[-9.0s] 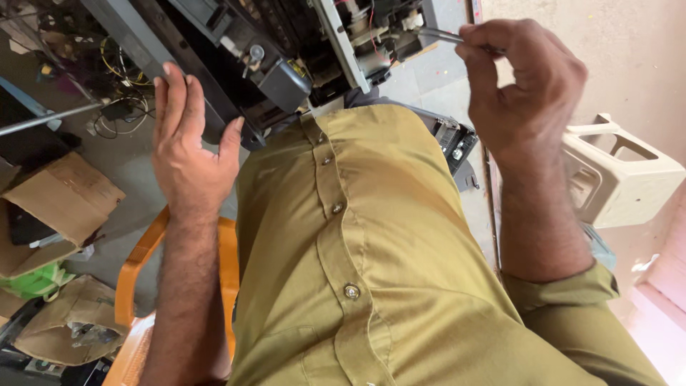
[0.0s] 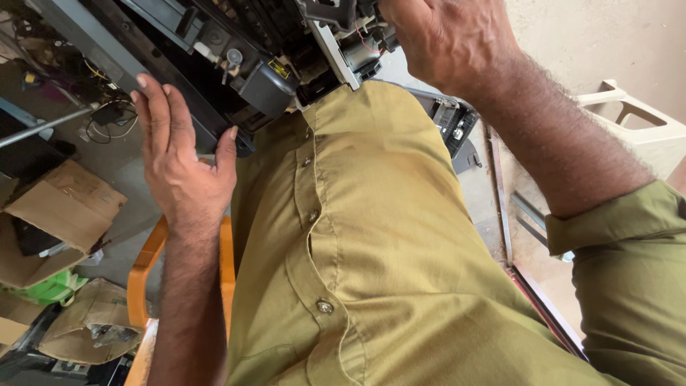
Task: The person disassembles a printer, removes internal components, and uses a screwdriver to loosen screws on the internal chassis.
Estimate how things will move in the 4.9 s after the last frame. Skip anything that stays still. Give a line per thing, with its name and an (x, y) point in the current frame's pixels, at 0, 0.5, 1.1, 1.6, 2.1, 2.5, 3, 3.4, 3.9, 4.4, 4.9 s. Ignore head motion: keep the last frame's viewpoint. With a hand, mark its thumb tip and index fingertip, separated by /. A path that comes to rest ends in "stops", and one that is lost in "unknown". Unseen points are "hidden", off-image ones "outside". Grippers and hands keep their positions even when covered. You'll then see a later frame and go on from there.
metal tweezers: hidden hidden hidden (507, 11) (394, 13) (385, 14) (380, 37) (389, 28) (401, 17) (421, 30) (394, 13)
left hand: (237, 134)/(170, 87) (239, 135)/(170, 86) (227, 139)/(162, 93) (231, 147)/(171, 109) (234, 150)/(177, 109) (235, 148)/(176, 107) (237, 147)/(180, 107) (239, 147)/(184, 106) (238, 146)/(181, 105) stops

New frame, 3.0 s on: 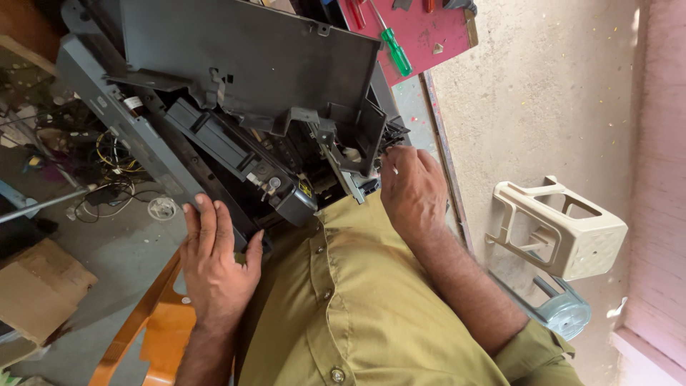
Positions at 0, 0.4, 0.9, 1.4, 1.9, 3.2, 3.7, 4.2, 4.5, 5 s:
metal tweezers: (392, 165) (400, 162) (410, 157) (427, 172) (407, 156) hidden hidden hidden hidden hidden
right hand: (385, 156)/(394, 158) (391, 155)/(399, 154) (407, 155)/(423, 157) (419, 167)/(449, 168) (404, 165)/(422, 158) (408, 177)/(394, 156) (409, 174)/(399, 162) (417, 178)/(404, 157) (406, 163)/(404, 157) (395, 167)/(400, 159)

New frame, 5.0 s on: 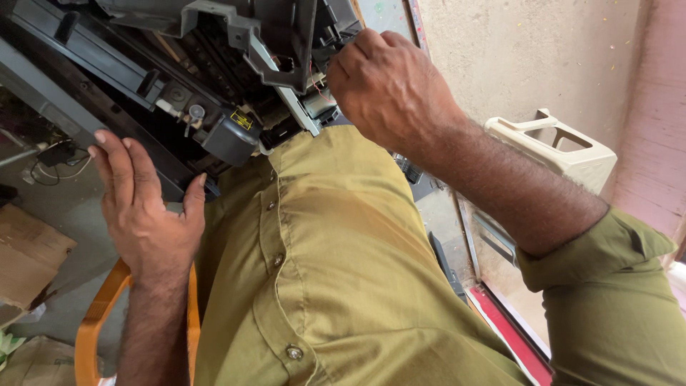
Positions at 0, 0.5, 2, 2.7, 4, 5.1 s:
metal tweezers: hidden hidden (476, 21) (348, 45) hidden outside
left hand: (202, 177)/(129, 140) (204, 179)/(127, 137) (196, 181)/(126, 141) (200, 183)/(131, 146) (200, 187)/(133, 149) (189, 188)/(114, 152)
right hand: (344, 78)/(349, 68) (357, 65)/(344, 62) (473, 49)/(479, 48) (372, 77)/(371, 70) (360, 96)/(348, 82) outside

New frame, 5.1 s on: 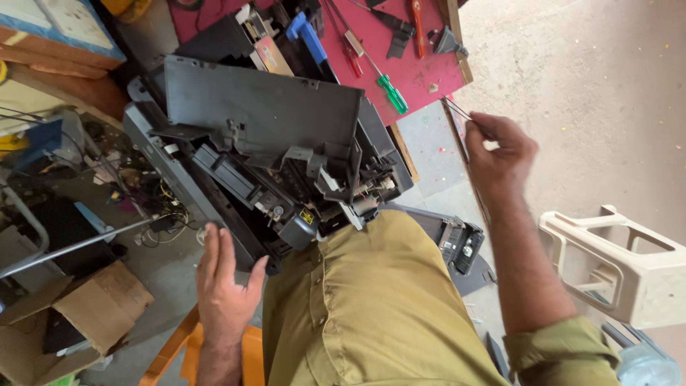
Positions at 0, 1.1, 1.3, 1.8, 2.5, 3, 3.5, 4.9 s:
metal tweezers: (464, 114) (398, 58) stops
green-handled screwdriver: (385, 84) (491, 63) (489, 107) (484, 229) (419, 218) (407, 211) (419, 213) (422, 221)
left hand: (266, 260)/(224, 231) (278, 324)/(251, 317) (255, 305)/(229, 298) (252, 293)/(225, 283) stops
right hand: (471, 123)/(474, 114) (492, 76)/(513, 57) (565, 139)/(605, 120) (524, 248)/(548, 213) (410, 218)/(435, 213) (403, 213)/(422, 212) (409, 215)/(436, 210) (410, 226)/(433, 220)

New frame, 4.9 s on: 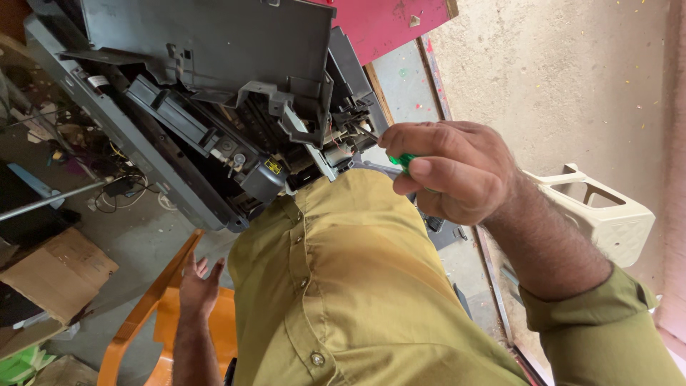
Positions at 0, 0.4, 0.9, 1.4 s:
green-handled screwdriver: (400, 159) (648, 119) (410, 29) outside
left hand: (223, 261)/(190, 251) (223, 259)/(191, 250) (227, 262)/(193, 255) (262, 275)/(229, 280)
right hand: (385, 171)/(414, 157) (565, 128)/(675, 102) (415, 46)/(437, 51) (353, 9)/(359, 6)

